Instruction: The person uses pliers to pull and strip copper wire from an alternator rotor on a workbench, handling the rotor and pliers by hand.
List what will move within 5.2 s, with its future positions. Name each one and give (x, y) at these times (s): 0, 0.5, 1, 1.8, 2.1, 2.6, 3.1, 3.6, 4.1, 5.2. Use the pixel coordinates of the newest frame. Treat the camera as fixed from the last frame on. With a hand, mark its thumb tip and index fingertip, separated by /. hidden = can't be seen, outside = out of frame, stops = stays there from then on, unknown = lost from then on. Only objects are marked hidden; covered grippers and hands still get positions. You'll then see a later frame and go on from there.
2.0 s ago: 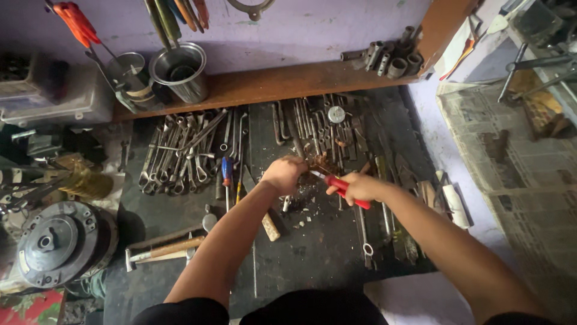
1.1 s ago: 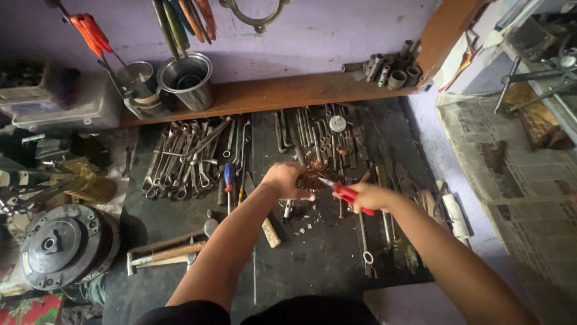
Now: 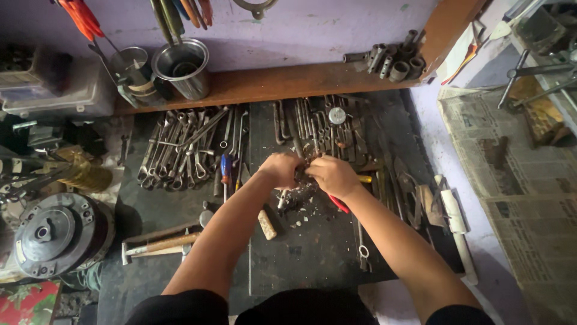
red-handled pliers: (335, 200) (335, 200) (331, 192) (351, 166) (341, 165) (328, 178) (319, 172) (334, 182) (325, 188) (317, 178)
left hand: (299, 185)/(304, 168) (295, 184)/(303, 170) (290, 182)/(303, 167) stops
right hand: (313, 174)/(308, 173) (314, 162)/(312, 161) (325, 188)/(331, 166) (356, 166)/(351, 159) (335, 183)/(341, 175) (332, 192)/(333, 189) (323, 185)/(326, 168) (330, 185)/(333, 177) (339, 211)/(320, 194) (336, 188)/(328, 191)

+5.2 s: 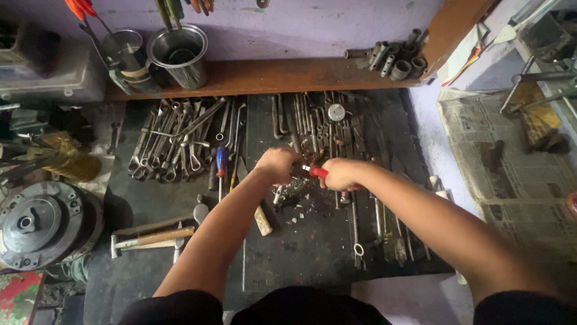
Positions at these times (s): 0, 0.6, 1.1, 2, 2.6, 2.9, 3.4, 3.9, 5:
red-handled pliers: (322, 173) (292, 135) (330, 183) (325, 188) (327, 188) (325, 189) (344, 176) (333, 177) (320, 167)
copper-wound alternator rotor: (298, 166) (285, 159) (292, 162) (294, 169) (292, 172) (298, 172) stops
left hand: (288, 176)/(302, 163) (288, 169)/(290, 162) (284, 170)/(287, 160) (292, 180)/(289, 163) (292, 181)/(294, 168) (299, 180)/(301, 167) (304, 184)/(302, 170) stops
right hand: (336, 184)/(327, 186) (304, 161)/(297, 143) (336, 197)/(320, 183) (333, 200)/(325, 191) (333, 204)/(327, 192) (331, 206)/(325, 193) (346, 193)/(343, 176) (353, 198)/(331, 182) (334, 169)/(331, 154)

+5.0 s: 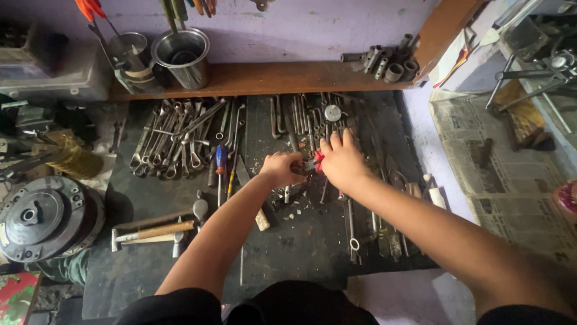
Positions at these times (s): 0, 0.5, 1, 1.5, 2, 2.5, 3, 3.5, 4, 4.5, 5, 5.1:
red-handled pliers: (319, 162) (317, 162) (318, 160) (321, 164) (322, 165) (325, 164) (332, 160) (342, 173) (336, 172) (331, 175) (329, 186) (331, 186)
left hand: (302, 182)/(298, 166) (302, 181)/(297, 167) (302, 182)/(300, 165) (302, 182)/(297, 164) (303, 182)/(297, 165) (303, 181)/(298, 165) (304, 180)/(297, 164) (311, 176)/(299, 160) (309, 167)/(298, 161) (298, 184)/(301, 162) (292, 176)/(300, 158) (291, 167)/(299, 156)
right hand: (332, 164)/(330, 150) (326, 168)/(329, 158) (331, 163)/(334, 153) (336, 166)/(339, 163) (340, 170)/(338, 156) (340, 167)/(337, 156) (334, 161)/(340, 152) (335, 165)/(333, 165) (327, 183)/(326, 169) (330, 191)/(323, 173) (336, 206)/(322, 191) (337, 206)/(322, 192)

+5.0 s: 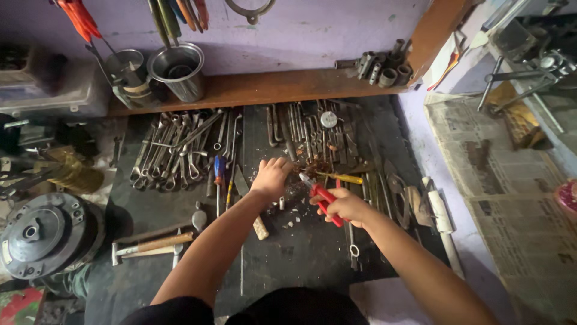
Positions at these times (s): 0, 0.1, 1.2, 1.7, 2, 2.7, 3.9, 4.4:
copper-wound alternator rotor: (288, 172) (290, 170) (279, 165) stops
yellow-handled screwdriver: (343, 177) (343, 177) (343, 177) (343, 177) (343, 177) (343, 177) (335, 180) (327, 190)
left hand: (284, 186)/(291, 168) (283, 176)/(290, 166) (281, 175)/(285, 165) (280, 179)/(283, 170) (280, 186)/(281, 173) (281, 170)/(278, 149) (278, 158)/(274, 151) (277, 157)/(274, 150)
right hand: (329, 214)/(314, 200) (329, 215)/(315, 200) (324, 214)/(303, 204) (319, 199)/(304, 201) (326, 205)/(307, 200) (316, 207)/(304, 201) (348, 190)/(346, 180) (337, 197)/(338, 187)

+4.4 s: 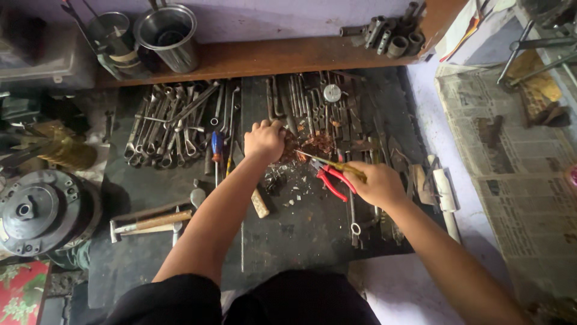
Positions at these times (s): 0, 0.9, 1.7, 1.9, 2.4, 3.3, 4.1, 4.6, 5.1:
copper-wound alternator rotor: (282, 144) (281, 143) (275, 140) (273, 138) (263, 142) (285, 142) stops
yellow-handled screwdriver: (337, 165) (331, 173) (326, 152) (324, 154) (301, 167) (330, 152) (364, 147) (354, 154) (354, 154)
left hand: (283, 132)/(279, 125) (280, 132)/(275, 124) (272, 128)/(271, 124) (270, 129)/(269, 126) (258, 131)/(257, 130) (283, 137)/(283, 129) stops
right hand: (345, 174)/(346, 164) (339, 181)/(338, 180) (330, 156)/(335, 157) (329, 160)/(331, 162) (304, 177)/(301, 179) (338, 160)/(327, 150) (370, 159)/(372, 151) (335, 192)/(342, 176) (341, 183)/(334, 167)

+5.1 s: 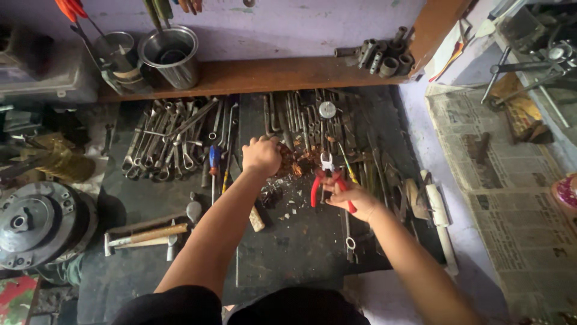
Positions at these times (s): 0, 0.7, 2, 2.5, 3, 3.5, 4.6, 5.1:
red-handled pliers: (330, 180) (317, 186) (316, 183) (318, 186) (317, 188) (317, 187) (317, 185) (317, 182)
right hand: (335, 196)/(328, 180) (333, 204)/(307, 193) (314, 200)/(317, 193) (331, 204)/(314, 196) (331, 205)/(312, 197) (331, 204)/(312, 198) (313, 193)/(317, 190) (306, 196)/(319, 197)

